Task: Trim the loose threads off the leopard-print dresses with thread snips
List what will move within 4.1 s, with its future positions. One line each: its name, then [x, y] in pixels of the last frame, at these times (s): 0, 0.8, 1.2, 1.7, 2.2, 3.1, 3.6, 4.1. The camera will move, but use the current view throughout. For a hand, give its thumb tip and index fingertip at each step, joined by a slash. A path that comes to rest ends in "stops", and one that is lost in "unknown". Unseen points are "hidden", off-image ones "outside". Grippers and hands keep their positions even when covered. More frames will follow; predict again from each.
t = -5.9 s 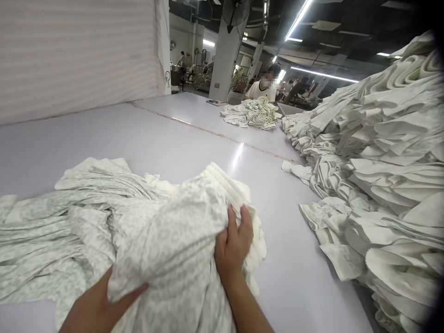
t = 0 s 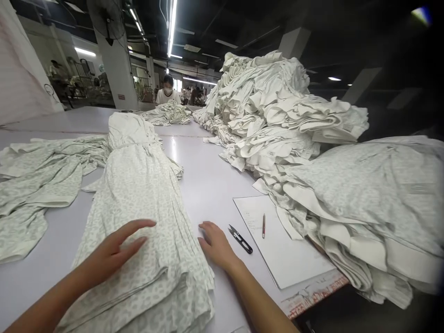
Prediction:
black thread snips: [241, 240] [233, 235] [235, 243] [243, 256] [208, 275] hidden hidden [178, 296]
left hand: [146, 242]/[151, 226] [195, 247]/[187, 250] [199, 246]/[192, 250] [182, 281]/[186, 264] [179, 273]/[185, 264] unknown
right hand: [200, 235]/[200, 225] [232, 241]/[232, 235] [242, 244]/[234, 237] [243, 252]/[231, 260] [197, 275]/[205, 290] unknown

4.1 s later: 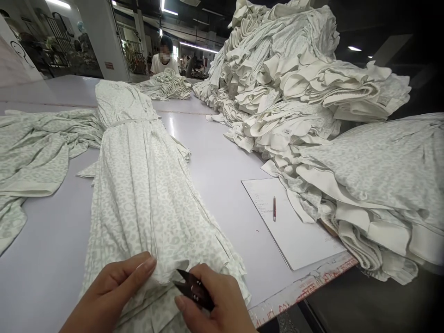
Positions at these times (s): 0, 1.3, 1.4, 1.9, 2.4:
black thread snips: [194, 290] [230, 262] [228, 266] [215, 261] [182, 280]
right hand: [180, 298]/[186, 295] [218, 262]/[223, 275] [216, 264]/[221, 275] [197, 271]/[206, 266] [178, 294]/[176, 287]

